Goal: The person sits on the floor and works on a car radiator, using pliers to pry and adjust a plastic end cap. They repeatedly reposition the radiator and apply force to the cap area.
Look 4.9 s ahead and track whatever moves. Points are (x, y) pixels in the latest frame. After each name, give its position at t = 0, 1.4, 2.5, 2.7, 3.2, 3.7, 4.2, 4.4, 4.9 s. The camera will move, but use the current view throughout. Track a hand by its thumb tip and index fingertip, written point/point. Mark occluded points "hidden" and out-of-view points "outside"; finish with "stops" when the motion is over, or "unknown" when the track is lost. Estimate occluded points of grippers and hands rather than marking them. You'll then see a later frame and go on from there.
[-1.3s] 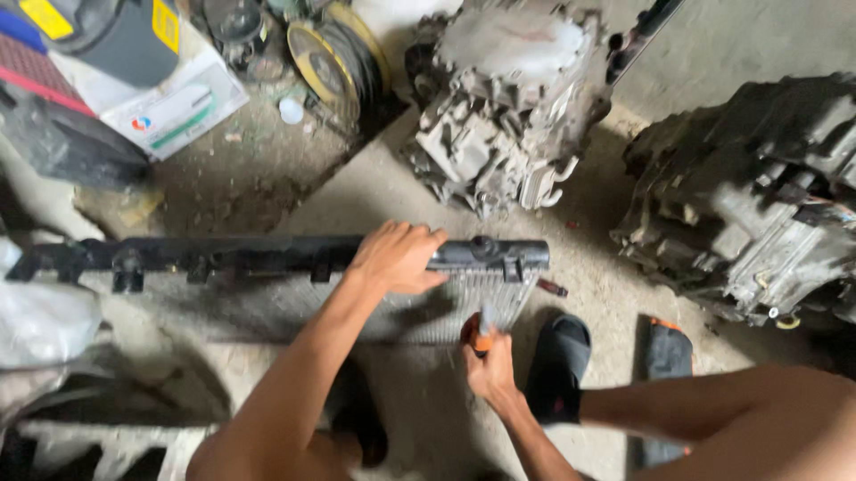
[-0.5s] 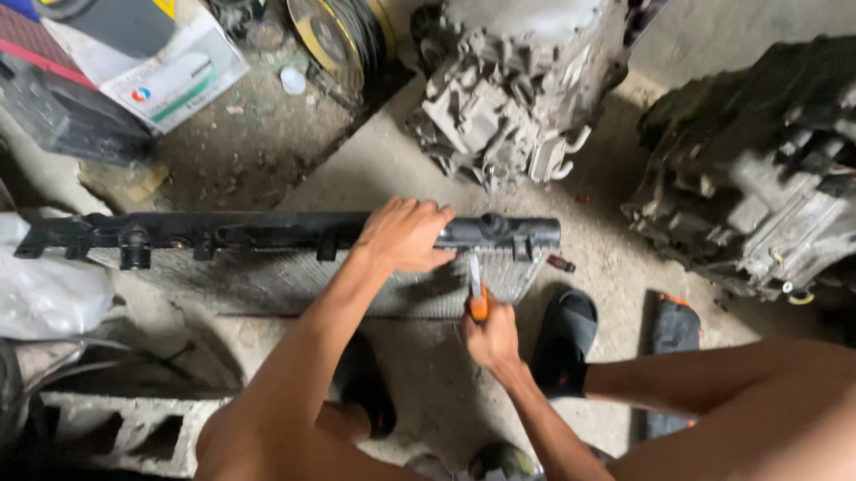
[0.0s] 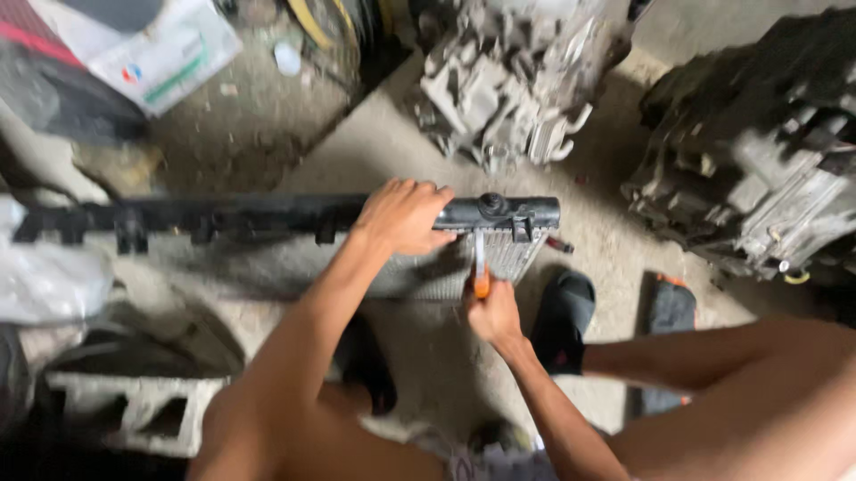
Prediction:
orange-handled pliers: (480, 273) (473, 277) (500, 269) (492, 294) (504, 284) (484, 295) (468, 277) (462, 271) (463, 267)
left hand: (449, 237)/(447, 195) (435, 244)/(419, 216) (425, 241)/(419, 208) (425, 240)/(422, 201) (423, 243)/(419, 209) (422, 240)/(422, 205) stops
right hand: (467, 279)/(466, 276) (457, 279)/(456, 275) (481, 278)/(479, 272) (478, 279)/(477, 271) (486, 272)/(488, 266) (465, 281)/(465, 272) (455, 276)/(452, 274) stops

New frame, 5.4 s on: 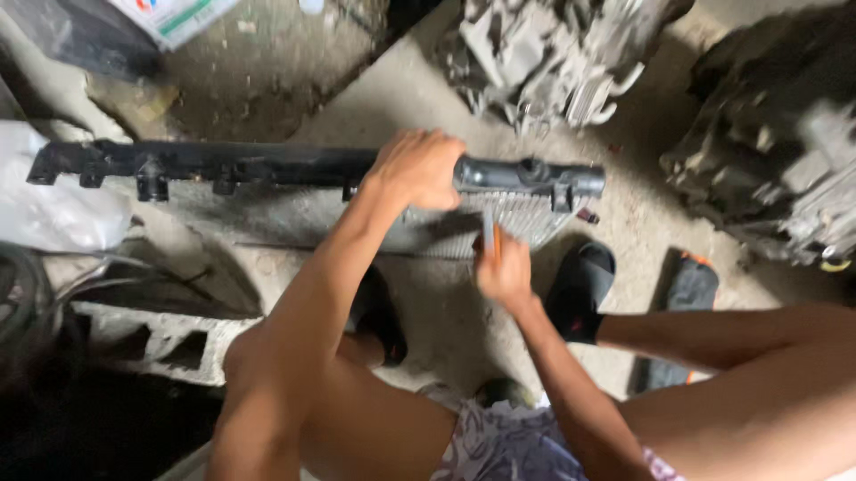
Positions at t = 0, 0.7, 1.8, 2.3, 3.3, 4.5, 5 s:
orange-handled pliers: (491, 237) (500, 251) (518, 250) (474, 232) (481, 251) (456, 232) (464, 232)
left hand: (449, 194)/(450, 169) (451, 194)/(452, 167) (450, 198)/(449, 163) (429, 191)/(460, 157) (432, 191)/(455, 161) stops
right hand: (475, 240)/(475, 237) (483, 235)/(479, 225) (491, 232)/(492, 224) (459, 244)/(459, 234) (464, 238)/(461, 234) (449, 229)/(446, 220) (443, 230)/(442, 228)

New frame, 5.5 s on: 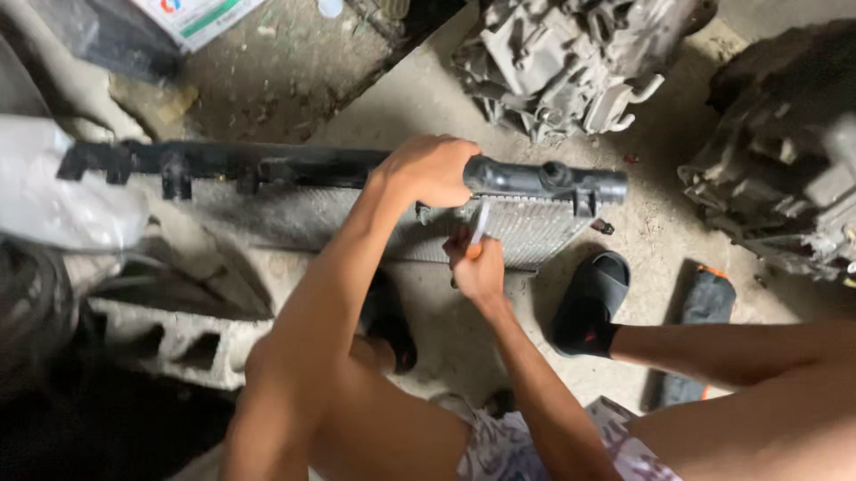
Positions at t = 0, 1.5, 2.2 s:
car radiator with black plastic tank: (344, 192) (366, 195) (385, 195)
orange-handled pliers: (475, 238) (522, 246) (541, 251)
left hand: (455, 188)/(472, 166) (473, 194)/(485, 174) (480, 202)/(494, 178)
right hand: (449, 233)/(445, 229) (501, 235)/(505, 233) (515, 253)/(516, 247)

